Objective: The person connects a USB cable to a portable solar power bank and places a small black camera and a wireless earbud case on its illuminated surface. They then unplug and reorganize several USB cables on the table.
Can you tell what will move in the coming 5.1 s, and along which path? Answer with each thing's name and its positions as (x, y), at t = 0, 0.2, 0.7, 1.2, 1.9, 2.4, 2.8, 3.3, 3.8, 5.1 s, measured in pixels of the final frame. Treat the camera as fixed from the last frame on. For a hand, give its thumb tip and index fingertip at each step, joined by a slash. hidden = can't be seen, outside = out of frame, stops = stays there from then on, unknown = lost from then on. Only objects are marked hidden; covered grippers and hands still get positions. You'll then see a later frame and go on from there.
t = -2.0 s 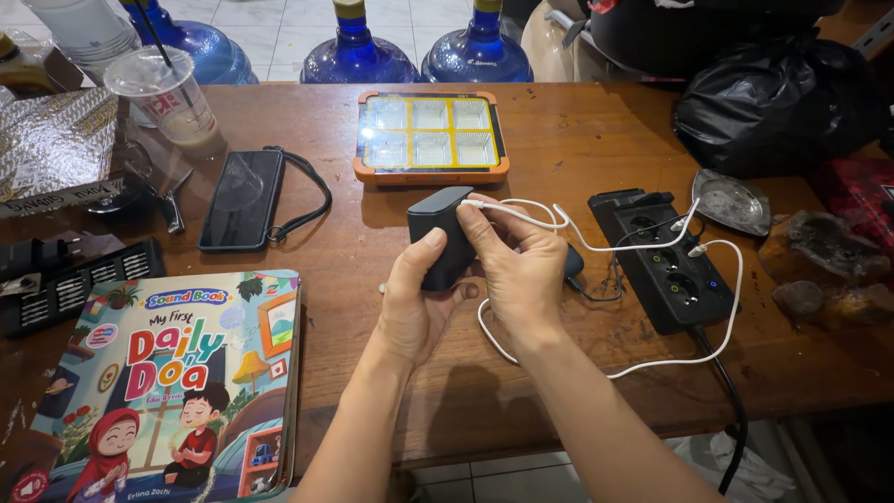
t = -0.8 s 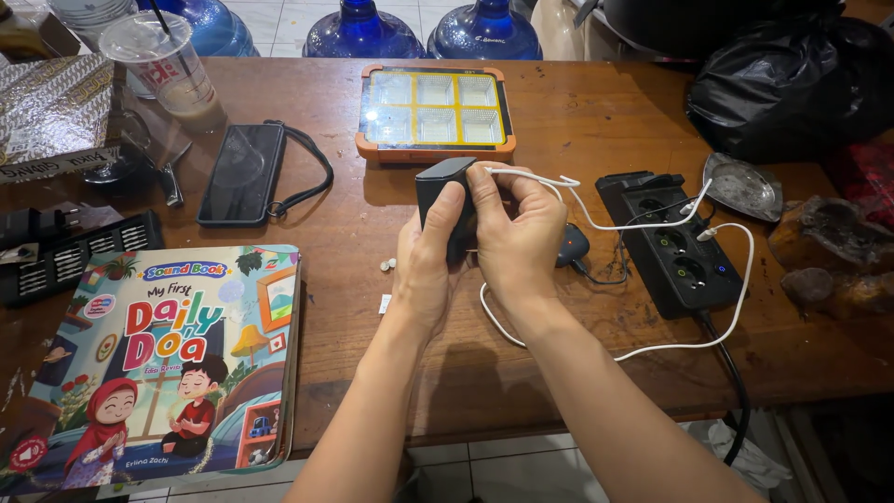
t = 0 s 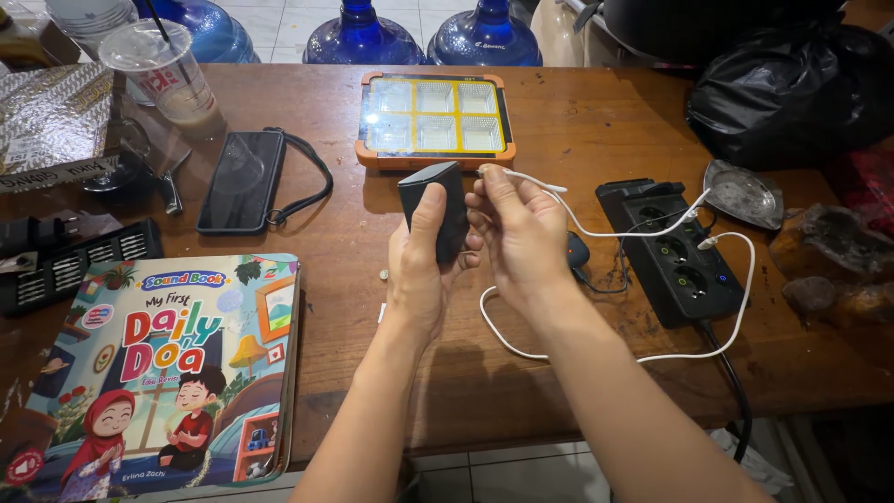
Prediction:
small black camera-like device: (434, 210) (424, 209) (404, 208) (395, 194) (432, 193) (452, 176) (461, 174) (466, 174) (468, 174) (497, 176)
white USB cable: (577, 225) (582, 209) (580, 190) (556, 203) (558, 200) (606, 236) stops
left hand: (429, 190)/(467, 197) (406, 190)/(444, 201) (355, 193)/(421, 203) (331, 185)/(420, 175) (436, 181)/(410, 165) (429, 173)/(407, 174) (420, 173)/(415, 173) (426, 174)/(420, 172) (429, 173)/(423, 171) (385, 184)/(391, 122)
right hand: (493, 170)/(483, 175) (529, 176)/(519, 177) (550, 217)/(546, 219) (509, 269)/(506, 278) (509, 271)/(511, 288) (511, 181)/(490, 169) (521, 181)/(499, 176) (525, 184)/(502, 179) (526, 187)/(505, 183) (540, 189)/(519, 185)

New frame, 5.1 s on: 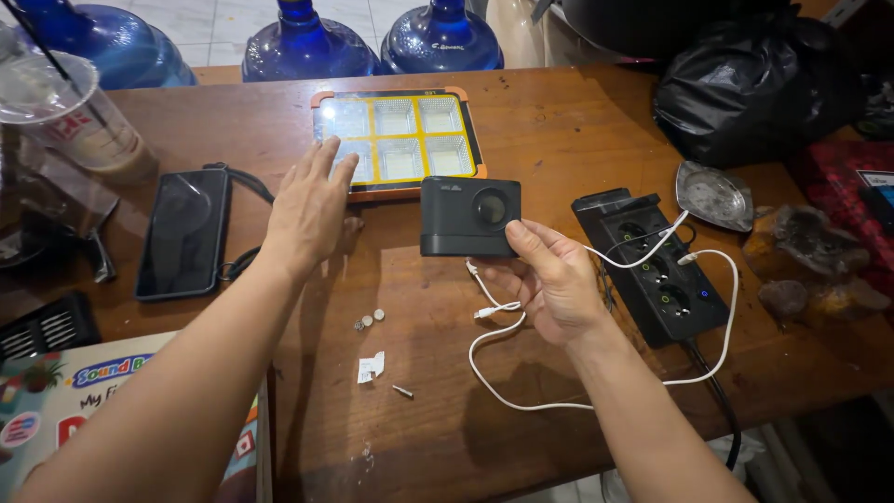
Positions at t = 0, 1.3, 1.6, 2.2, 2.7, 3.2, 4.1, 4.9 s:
small black camera-like device: (471, 217) (445, 245) (441, 238) (512, 102) (415, 133) (390, 153) (383, 161) (382, 164)
orange solar power bank lamp: (398, 141) (418, 127) (413, 123) (419, 152) (410, 160) (418, 169) stops
left hand: (351, 223)/(350, 157) (336, 133)/(346, 125) (329, 131)/(339, 125) (362, 203)/(370, 159) (367, 216)/(372, 178) (383, 180)/(345, 142) (373, 186)/(343, 154) (356, 199)/(340, 165)
right hand: (519, 228)/(496, 223) (487, 248)/(472, 242) (483, 239)/(466, 233) (546, 123)/(521, 122) (445, 128)/(438, 135) (419, 147)/(421, 153) (396, 169)/(405, 164) (411, 185)/(433, 155)

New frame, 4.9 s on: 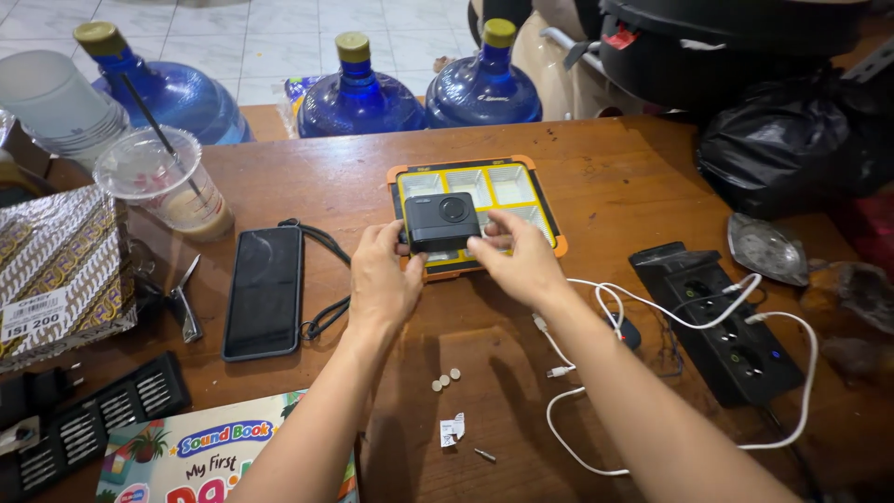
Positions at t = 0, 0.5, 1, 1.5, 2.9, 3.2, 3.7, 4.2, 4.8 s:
dark wireless earbud case: (624, 333) (624, 333) (624, 333) (624, 333) (624, 333) (624, 333) (609, 355) (647, 390) (698, 347)
short black USB cable: (673, 372) (673, 372) (673, 372) (673, 372) (673, 372) hidden hidden hidden (737, 351)
left hand: (419, 258)/(404, 224) (412, 275)/(400, 249) (459, 439)/(448, 408) (472, 454)/(468, 441) (449, 456)/(454, 436) (446, 458)/(450, 440) (443, 458)/(447, 441) (438, 457)/(441, 442) (440, 404)/(429, 387)
right hand: (472, 244)/(490, 212) (532, 433)/(542, 395) (545, 433)/(544, 414) (550, 442)/(543, 426) (603, 467)/(586, 443) (666, 392)/(663, 362) (623, 378)/(608, 328) (650, 423)/(643, 343) (691, 389)/(721, 301)

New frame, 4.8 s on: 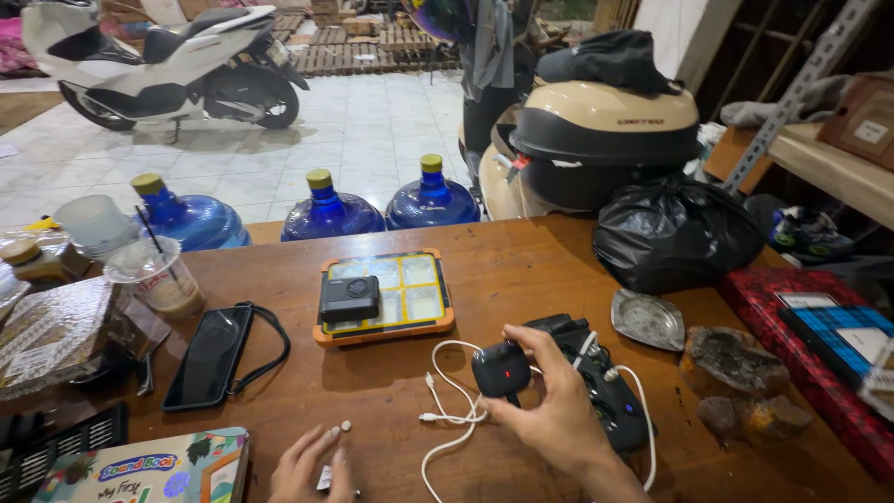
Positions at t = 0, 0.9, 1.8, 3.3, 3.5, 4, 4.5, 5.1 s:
dark wireless earbud case: (500, 369) (493, 325) (473, 273) (462, 268) (464, 269) (469, 275) stops
short black USB cable: (538, 373) hidden (551, 379) (484, 299) (488, 300) (496, 309) stops
left hand: (339, 447)/(331, 430) (485, 311)/(479, 319) (450, 235)/(452, 269) (451, 248)/(456, 269) (453, 251)/(456, 274) (463, 255)/(461, 281) stops
right hand: (487, 401)/(506, 329) (496, 327)/(492, 311) (485, 281)/(490, 263) (470, 295)/(471, 279) (469, 296)/(475, 299) (478, 300)/(484, 307) (480, 297)/(484, 305) (477, 293)/(483, 294)

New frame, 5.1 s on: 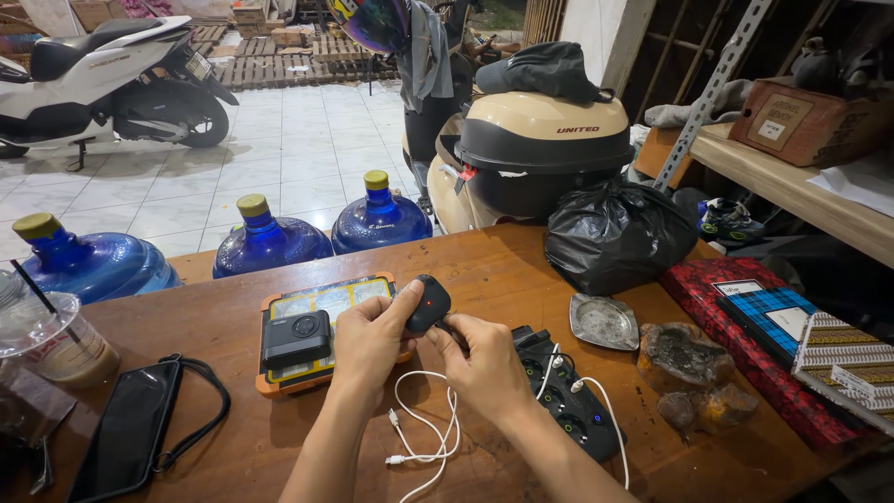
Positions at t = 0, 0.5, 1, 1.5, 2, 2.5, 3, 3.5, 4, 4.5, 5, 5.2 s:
dark wireless earbud case: (426, 303) (432, 300) (444, 301) (418, 282) (387, 275) (378, 282) (376, 284) (370, 293) (357, 301) (371, 310) stops
short black USB cable: (457, 337) (459, 335) (468, 337) (467, 353) (463, 419) (475, 456) (476, 458) (480, 458) stops
left hand: (416, 286)/(417, 317) (421, 281)/(423, 309) (432, 281)/(434, 307) (404, 265)/(410, 291) (369, 259)/(381, 272) (360, 264)/(371, 275) (361, 264)/(372, 280) (357, 278)/(364, 290) (354, 287)/(349, 302) (372, 299)/(358, 319) stops
right hand: (431, 330)/(437, 329) (439, 325)/(446, 332) (449, 327)/(456, 331) (446, 351)/(457, 342) (444, 419)/(453, 412) (456, 458)/(464, 450) (457, 457)/(465, 447) (459, 455)/(468, 447) stops

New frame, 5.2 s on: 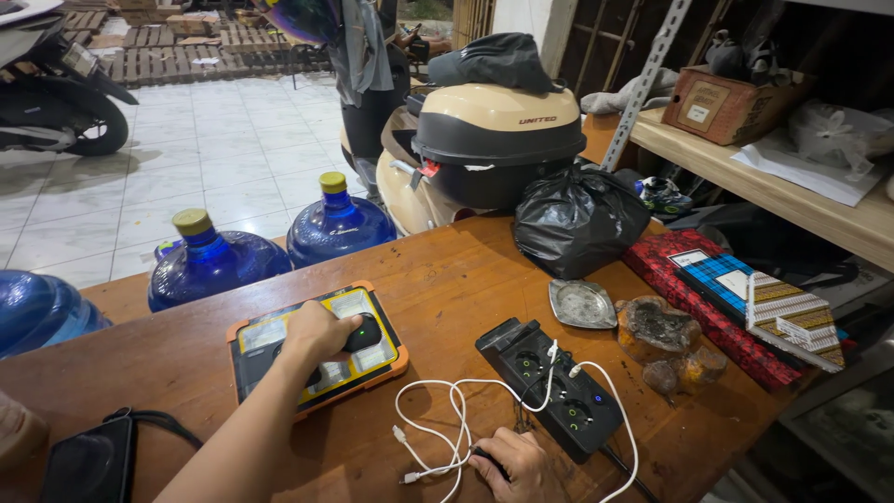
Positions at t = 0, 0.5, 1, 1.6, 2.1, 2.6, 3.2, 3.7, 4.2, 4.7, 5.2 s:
short black USB cable: (492, 461) (493, 459) (495, 461) (507, 464) (508, 469) (497, 462) (529, 404) (607, 354) (644, 348) (615, 363) (633, 321)
left hand: (361, 319)/(339, 336) (361, 318)/(341, 330) (363, 315)/(342, 333) (360, 313)/(343, 328) (358, 314)/(340, 327) (377, 316)/(362, 296) (515, 365)/(515, 333) (616, 360)/(613, 318) (664, 364)/(625, 313) (624, 390)/(607, 358) (579, 353)/(576, 345)
right hand: (473, 459)/(479, 450) (472, 459)/(478, 446) (476, 460)/(479, 446) (490, 464)/(491, 446) (488, 467)/(493, 451) (483, 462)/(487, 448) (504, 399)/(504, 398) (588, 353)/(578, 358) (629, 351)/(613, 343) (616, 358)/(605, 359) (630, 321)/(612, 319)

